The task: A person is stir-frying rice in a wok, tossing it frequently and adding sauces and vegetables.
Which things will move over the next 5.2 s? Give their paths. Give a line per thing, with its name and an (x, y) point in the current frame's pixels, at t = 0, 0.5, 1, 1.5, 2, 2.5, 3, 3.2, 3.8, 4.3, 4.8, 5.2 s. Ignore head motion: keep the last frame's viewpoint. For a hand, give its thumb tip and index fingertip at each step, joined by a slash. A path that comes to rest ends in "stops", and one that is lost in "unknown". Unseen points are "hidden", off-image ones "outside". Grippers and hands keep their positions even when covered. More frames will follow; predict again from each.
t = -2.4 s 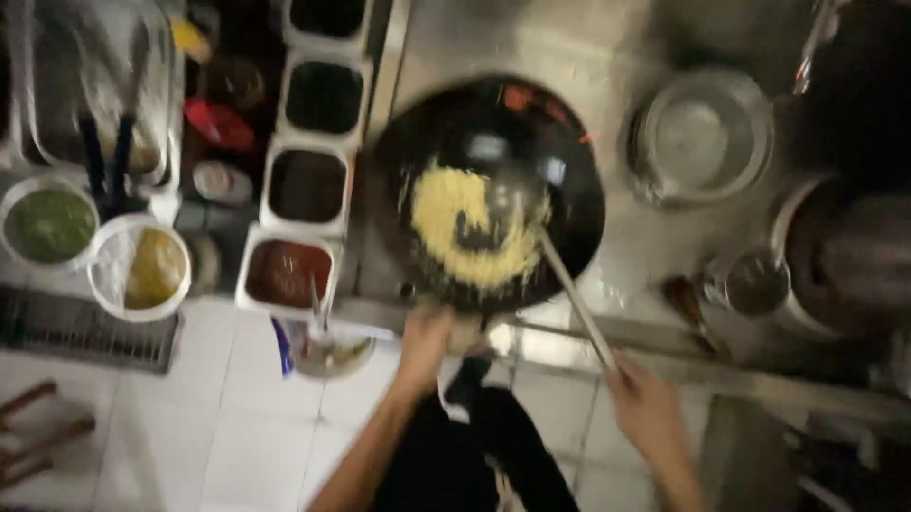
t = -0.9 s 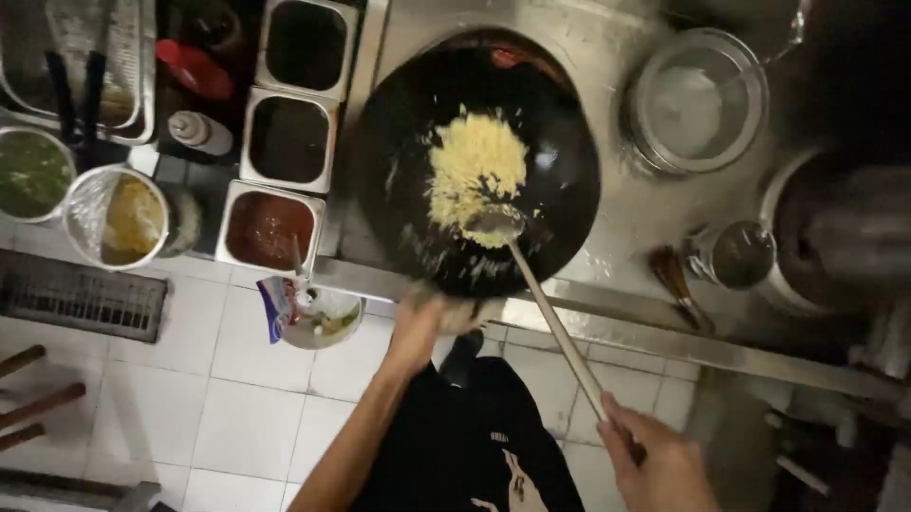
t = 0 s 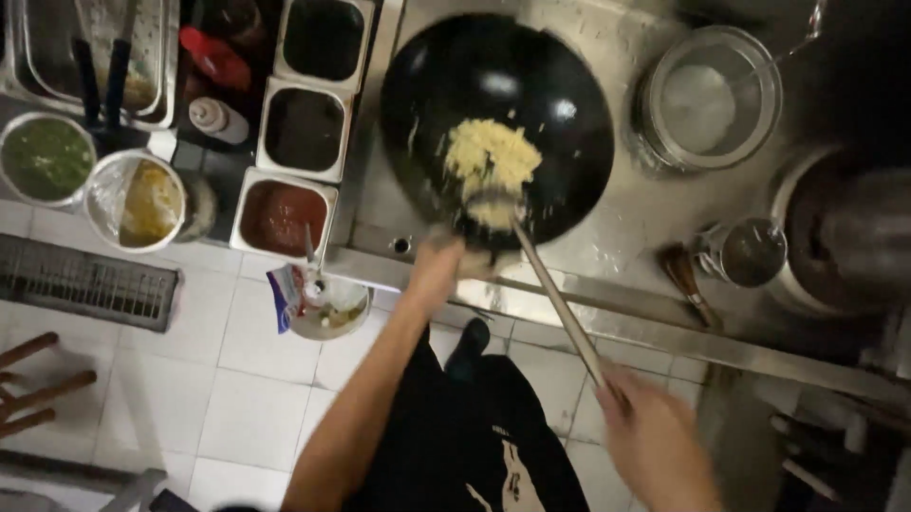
black wok: (497, 132) (505, 123) (507, 98) (500, 88) (500, 88) (500, 88) (503, 98) (517, 104) stops
long steel ladle: (548, 287) (533, 253) (575, 242) (546, 213) (542, 159) (520, 170) (591, 186) (608, 222) (620, 238) (622, 240) (382, 204) (339, 200)
folded beige cloth: (470, 259) (468, 248) (472, 225) (456, 213) (456, 213) (456, 213) (465, 226) (455, 228) stops
left hand: (459, 251)/(458, 248) (458, 246)/(457, 249) (461, 219)/(462, 219) (480, 360)/(484, 323) (491, 353)/(495, 319) (473, 351)/(461, 360) (455, 211)/(460, 225) (396, 293)/(407, 302) (412, 320)/(412, 333) (390, 414)/(392, 421) (351, 389)/(349, 389) (276, 387)/(284, 385)
right hand: (595, 381)/(595, 355) (559, 351)/(558, 328) (601, 347)/(607, 331) (576, 297)/(573, 296) (552, 243)/(549, 249) (559, 273)/(557, 269) (608, 301)/(598, 320) (636, 333)/(637, 336) (657, 328)/(660, 339) (651, 321)/(646, 322) (426, 298)/(421, 306) (374, 293)/(379, 284)

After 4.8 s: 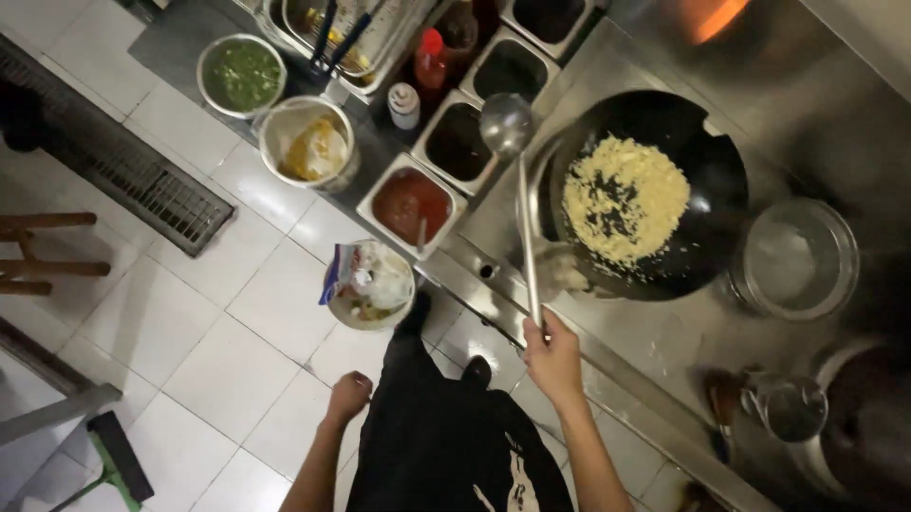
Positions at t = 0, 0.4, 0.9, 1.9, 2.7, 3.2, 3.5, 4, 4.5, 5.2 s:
long steel ladle: (525, 225) (477, 207) (467, 214) (666, 271) (674, 275) (791, 347) (776, 314) (826, 331) (807, 332) (821, 328)
small steel cup of brown seasoning: (791, 408) (791, 408) (791, 408) (791, 408) (791, 408) (791, 408) (791, 408) (791, 408) (769, 419) (759, 414)
clear plastic wrap: (790, 405) (790, 405) (790, 405) (790, 405) (790, 405) (790, 405) (790, 405) (790, 405) (768, 420) (764, 415)
left hand: (372, 381)/(366, 380) (315, 349)/(318, 351) (316, 329)/(324, 334) (318, 317)/(322, 323) (326, 312)/(328, 319) (385, 337)/(380, 345) (542, 411)/(538, 401) (779, 399)/(769, 386) (764, 414)/(756, 406) (795, 390)/(795, 381)
right hand: (530, 320)/(520, 325) (478, 297)/(479, 292) (461, 301)/(454, 306) (602, 352)/(591, 375) (626, 364)/(617, 371) (728, 402)/(715, 412) (745, 366)/(743, 371) (833, 407)/(830, 393) (811, 398)/(809, 388) (810, 402)/(808, 406)

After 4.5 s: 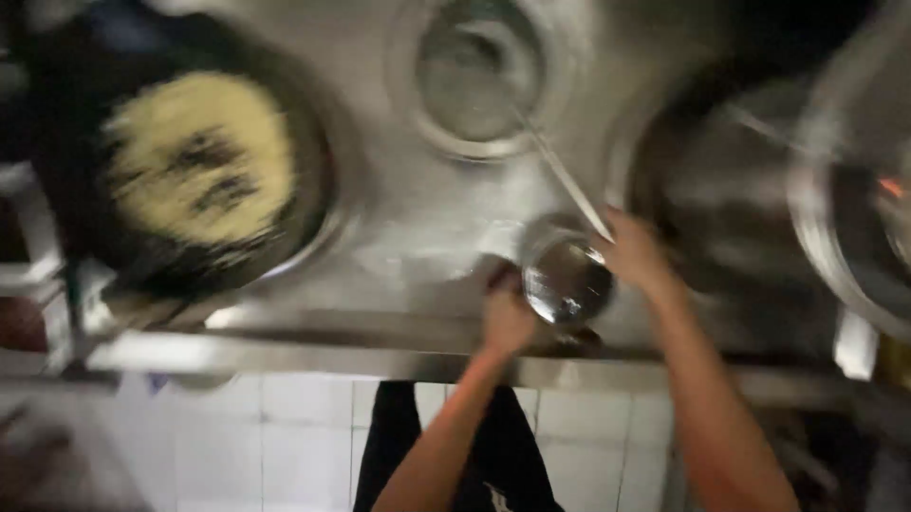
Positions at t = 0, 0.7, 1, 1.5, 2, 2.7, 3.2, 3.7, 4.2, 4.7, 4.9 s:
long steel ladle: (548, 149) (542, 140) (546, 140) (558, 151) (545, 144) (672, 117) (764, 155) (630, 282) (566, 345) (548, 363) (564, 365)
small steel cup of brown seasoning: (567, 276) (547, 279) (556, 280) (551, 283) (546, 266) (525, 268) (488, 261) (489, 257) (499, 247) stops
clear plastic wrap: (567, 277) (549, 278) (559, 285) (556, 288) (531, 283) (504, 284) (467, 248) (470, 236) (477, 224) stops
left hand: (527, 288)/(525, 279) (539, 243)/(544, 227) (561, 250)/(565, 236) (567, 244)/(567, 249) (528, 319)/(530, 318) (486, 291)/(487, 295) (434, 275)/(424, 265) (449, 275)/(445, 260) (448, 259)/(460, 249) (450, 259)/(462, 252) (451, 259)/(461, 258)
right hand: (584, 232)/(591, 214) (570, 243)/(579, 245) (582, 245)/(585, 246) (587, 252)/(585, 247) (588, 245)/(591, 243) (682, 277)/(698, 298) (710, 290)/(670, 324) (639, 414)/(615, 434) (619, 457)/(625, 461) (608, 459)/(590, 477) (630, 463)/(604, 479)

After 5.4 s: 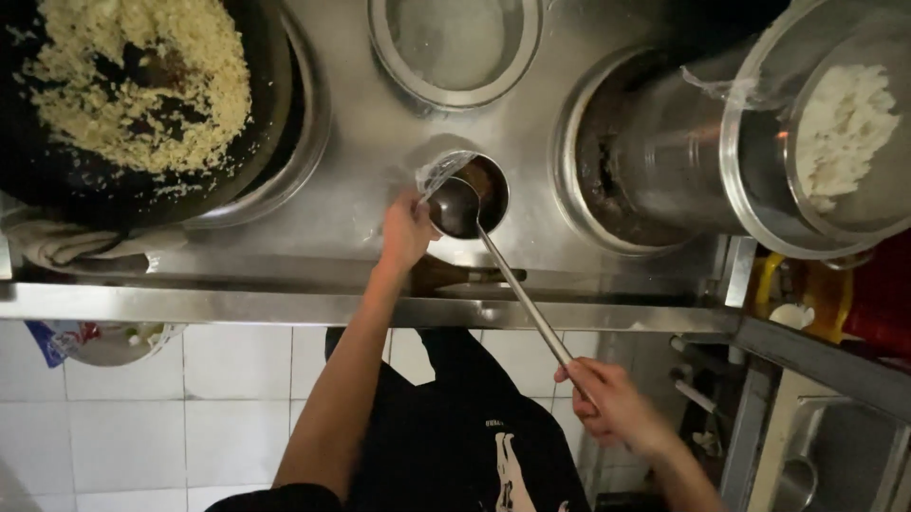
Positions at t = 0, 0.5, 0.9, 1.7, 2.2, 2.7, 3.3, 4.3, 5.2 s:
black wok: (125, 81) (125, 81) (125, 81) (125, 81) (125, 81) (125, 81) (116, 66) (138, 166) (144, 124)
long steel ladle: (520, 292) (558, 295) (485, 234) (196, 117) (166, 153) (167, 186) (235, 199) (186, 306) (165, 343)
folded beige cloth: (71, 243) (71, 243) (71, 243) (71, 243) (71, 243) (71, 243) (78, 242) (126, 342) (150, 302)
clear plastic wrap: (440, 172) (443, 174) (439, 191) stops
left hand: (422, 203)/(425, 206) (426, 210)/(416, 201) (330, 300)/(327, 287) (248, 308)/(260, 306) (256, 294)/(267, 294) (257, 318)/(255, 322) (56, 223)/(81, 222) (116, 340)/(120, 325) (137, 303)/(150, 293)
right hand: (571, 366)/(556, 384) (615, 398)/(590, 412) (566, 381)/(537, 389) (248, 237)/(261, 256) (211, 269)/(230, 265) (213, 305)/(224, 320) (288, 345)/(287, 292) (234, 445)/(230, 413) (204, 469)/(223, 424)

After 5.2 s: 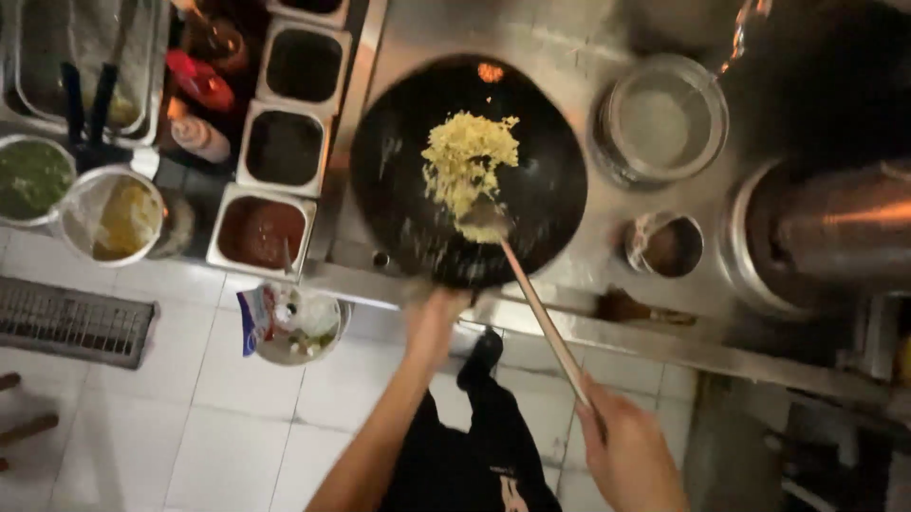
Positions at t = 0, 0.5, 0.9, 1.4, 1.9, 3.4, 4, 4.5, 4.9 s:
black wok: (468, 172) (489, 155) (469, 213) (475, 153) (469, 173) (467, 171) (470, 171) (487, 134) (482, 139)
long steel ladle: (538, 310) (523, 241) (533, 297) (515, 230) (562, 261) (542, 249) (553, 286) (513, 243) (510, 249)
folded beige cloth: (444, 297) (460, 269) (433, 335) (443, 282) (434, 307) (434, 303) (433, 299) (451, 257) (450, 256)
left hand: (448, 294)/(445, 290) (459, 262)/(444, 265) (422, 312)/(439, 303) (439, 281)/(444, 283) (435, 297)/(424, 294) (433, 288)/(445, 290) (437, 288)/(440, 290) (448, 263)/(444, 260) (452, 245)/(439, 247)
right hand: (572, 408)/(575, 378) (565, 321)/(560, 320) (588, 356)/(581, 370) (559, 324)/(552, 314) (603, 340)/(596, 332) (589, 334)/(583, 320) (622, 379)/(612, 341) (553, 360)/(548, 331) (544, 343)/(538, 311)

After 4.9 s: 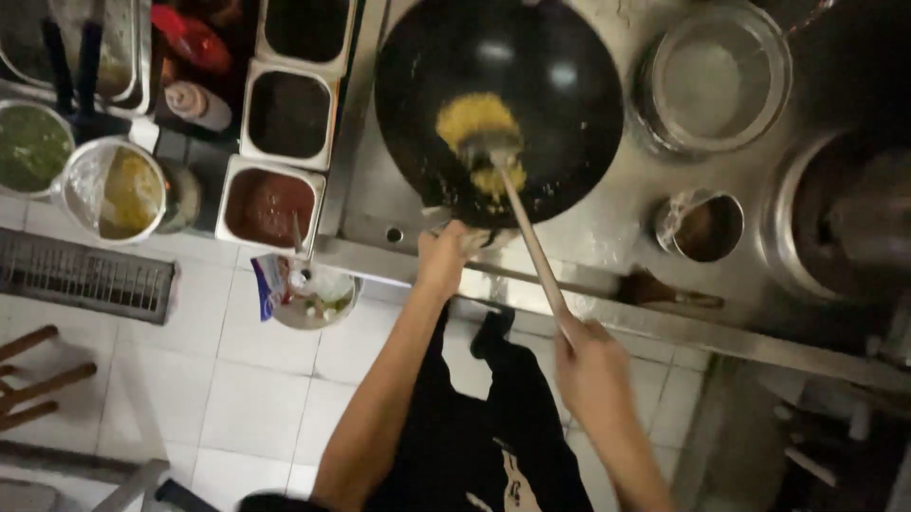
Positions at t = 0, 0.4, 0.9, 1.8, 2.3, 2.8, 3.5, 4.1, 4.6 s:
black wok: (498, 105) (498, 107) (483, 159) (485, 147) (459, 157) (485, 120) (481, 137) (500, 113) (485, 139)
long steel ladle: (527, 235) (543, 185) (581, 229) (556, 231) (561, 246) (523, 207) (546, 220) (535, 231) (537, 247)
folded beige cloth: (463, 232) (461, 236) (439, 292) (443, 278) (432, 300) (444, 259) (450, 287) (461, 240) (452, 290)
left hand: (464, 226)/(450, 225) (465, 240)/(442, 243) (448, 303)/(448, 297) (452, 274)/(454, 263) (438, 304)/(436, 291) (457, 269)/(457, 264) (446, 289)/(441, 287) (455, 243)/(457, 248) (460, 278)/(463, 273)
right hand: (559, 336)/(554, 303) (594, 294)/(579, 284) (634, 335)/(630, 315) (605, 328)/(603, 303) (622, 340)/(617, 311) (578, 315)/(576, 292) (610, 320)/(608, 284) (581, 345)/(577, 323) (568, 353)/(567, 345)

